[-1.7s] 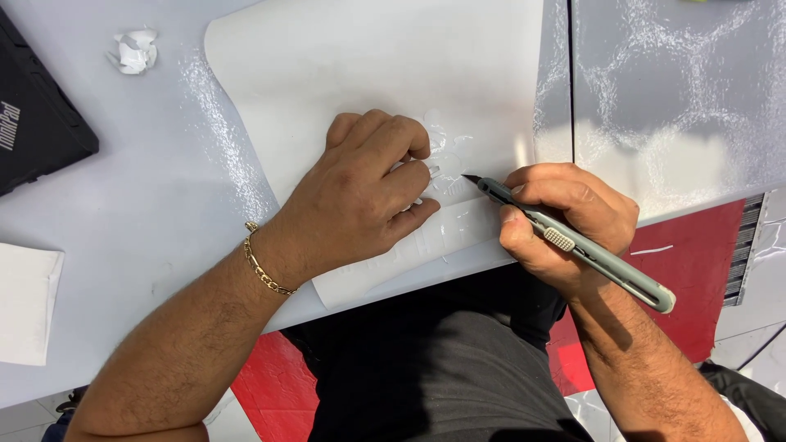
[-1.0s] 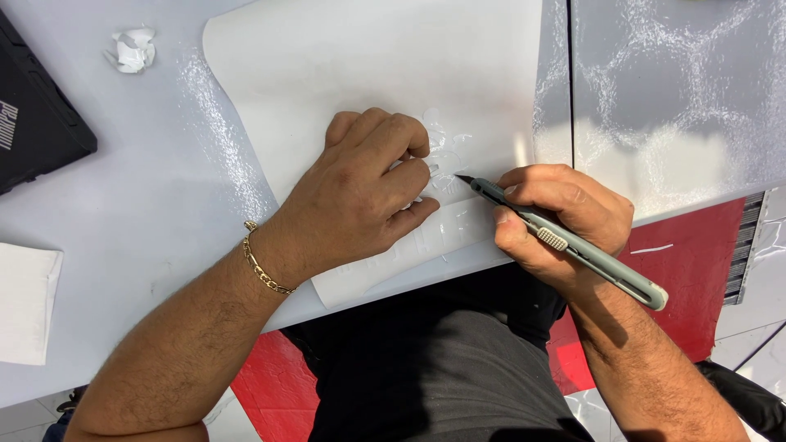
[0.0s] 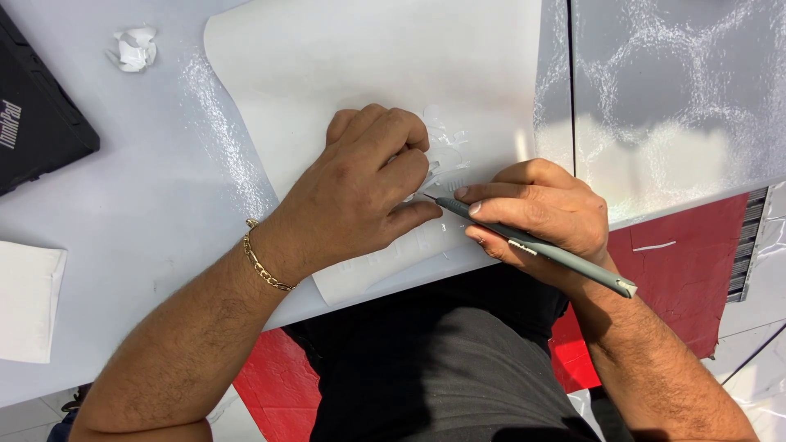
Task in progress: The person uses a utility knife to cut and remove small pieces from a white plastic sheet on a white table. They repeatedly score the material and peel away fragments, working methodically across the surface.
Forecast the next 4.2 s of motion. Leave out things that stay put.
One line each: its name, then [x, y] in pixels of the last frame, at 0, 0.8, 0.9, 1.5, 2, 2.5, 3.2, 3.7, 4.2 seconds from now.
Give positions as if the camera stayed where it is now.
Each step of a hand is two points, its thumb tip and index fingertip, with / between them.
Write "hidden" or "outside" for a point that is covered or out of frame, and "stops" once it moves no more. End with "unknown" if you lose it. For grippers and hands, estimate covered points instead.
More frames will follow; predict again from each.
grey utility knife: [532, 243] [567, 235] [553, 240] [531, 249] [527, 252] [561, 181] [511, 272] stops
crumpled white vinyl scrap: [426, 177] [426, 179] [426, 179] [422, 187] [413, 194] [407, 197] [416, 192] [418, 201] [418, 202]
left hand: [443, 204]/[405, 184] [429, 190]/[398, 192] [425, 186]/[398, 191] [435, 196]/[411, 185] [414, 177]/[405, 194] [414, 202]/[398, 201] [428, 203]/[388, 211] [417, 188]/[382, 217] [404, 181]/[377, 224]
right hand: [467, 226]/[474, 213] [500, 214]/[507, 194] [492, 213]/[499, 197] [468, 224]/[471, 212] [464, 230]/[467, 215] [507, 179]/[531, 155] [476, 256]/[488, 231] [470, 252]/[477, 236] [470, 249]/[476, 233]

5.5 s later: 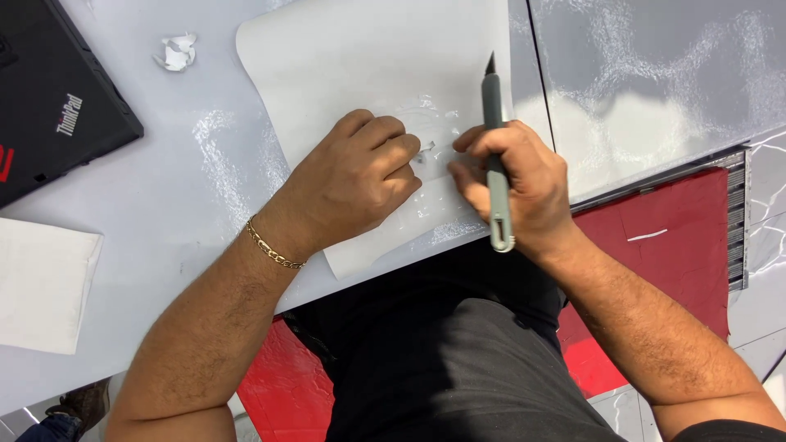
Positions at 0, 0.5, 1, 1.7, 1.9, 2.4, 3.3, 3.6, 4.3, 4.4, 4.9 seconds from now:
grey utility knife: [496, 153] [465, 142] [449, 133] [530, 180] [530, 199] [511, 201] [474, 124] [462, 119] [456, 133] stops
crumpled white vinyl scrap: [422, 155] [414, 160] [414, 156] [420, 153] [422, 155] [421, 158] [419, 156] [415, 155] [408, 161] stops
left hand: [407, 152]/[376, 192] [396, 149]/[373, 193] [395, 149]/[379, 189] [396, 148]/[378, 187] [401, 150]/[380, 188] [394, 143]/[380, 189] [406, 150]/[379, 184] [393, 148]/[378, 186] [398, 164]/[375, 187] [399, 167]/[378, 186] [401, 186]/[390, 180]
right hand: [454, 162]/[477, 154] [438, 146]/[442, 137] [453, 136]/[435, 141] [497, 180]/[498, 132] [492, 192]/[500, 169] [473, 190]/[482, 176] [442, 141]/[455, 134] [436, 140]/[434, 132] [428, 144]/[433, 143] [432, 141]/[430, 143] [423, 135]/[433, 155]

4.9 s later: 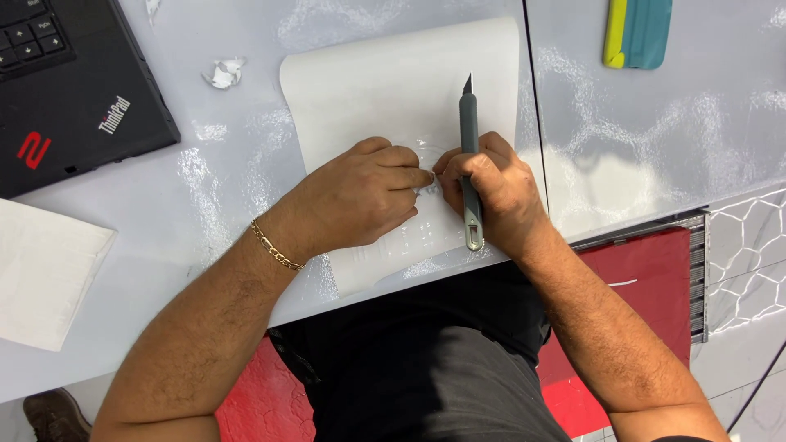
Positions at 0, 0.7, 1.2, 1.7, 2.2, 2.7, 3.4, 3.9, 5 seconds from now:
grey utility knife: [470, 163] [470, 157] [473, 167] [468, 164] [474, 158] [493, 167] [493, 188] [483, 192] [486, 187]
left hand: [417, 210]/[407, 202] [416, 208]/[407, 204] [417, 208]/[407, 204] [416, 209]/[407, 202] [418, 209]/[406, 204] [416, 210]/[407, 204] [415, 212]/[407, 208] [418, 210]/[407, 206] [406, 212]/[416, 183]
right hand: [443, 166]/[452, 184] [451, 162]/[457, 178] [447, 174]/[455, 183] [445, 166]/[454, 182] [458, 161]/[460, 180] [475, 169]/[474, 185] [468, 195]/[468, 207] [463, 197]/[461, 207] [473, 196]/[473, 205]

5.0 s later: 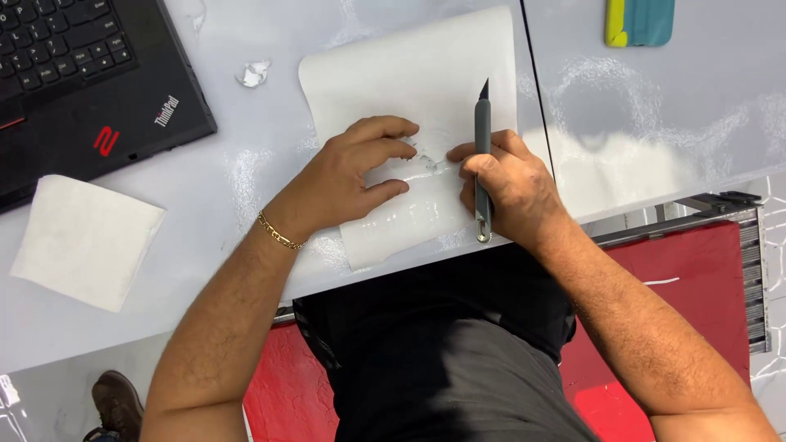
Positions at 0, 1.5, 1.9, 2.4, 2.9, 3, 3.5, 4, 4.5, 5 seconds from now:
grey utility knife: [483, 161] [490, 150] [491, 147] [468, 172] [493, 159] [495, 159] [553, 142] [523, 150] [516, 153] [513, 156]
crumpled white vinyl scrap: [424, 165] [416, 183] [429, 184] [440, 183] [439, 184] [438, 183] [425, 175] [417, 171] stops
left hand: [407, 185]/[414, 158] [416, 194]/[403, 191] [450, 213]/[426, 201] [470, 229]/[443, 196] [468, 227]/[444, 194] [466, 226]/[441, 197] [445, 205]/[423, 187] [437, 198]/[416, 194] [435, 198]/[416, 186] [436, 197]/[418, 187]
right hand: [473, 172]/[470, 177] [470, 158]/[474, 166] [459, 169]/[470, 165] [461, 179]/[459, 184] [476, 180]/[477, 173] [480, 178]/[481, 170] [567, 139]/[512, 122] [471, 156]/[477, 141] [466, 158]/[474, 145] [463, 158]/[472, 147]

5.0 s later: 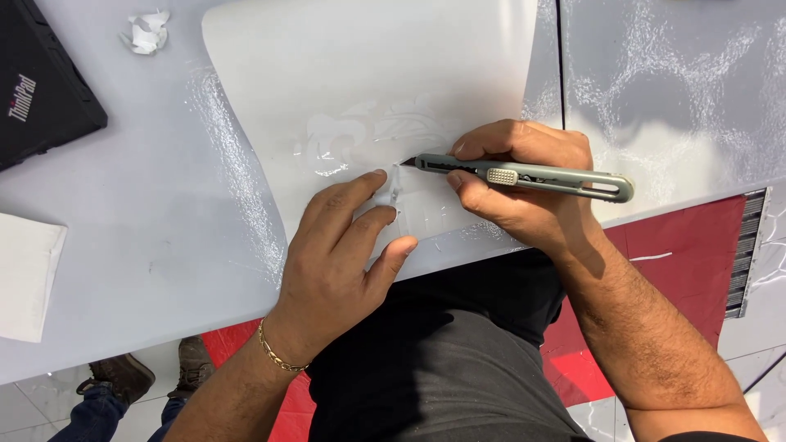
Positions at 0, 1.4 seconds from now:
grey utility knife: [519, 176] [573, 147]
crumpled white vinyl scrap: [389, 198] [348, 263]
left hand: [413, 239]/[390, 216] [356, 290]/[345, 269]
right hand: [452, 172]/[465, 159] [504, 149]/[517, 135]

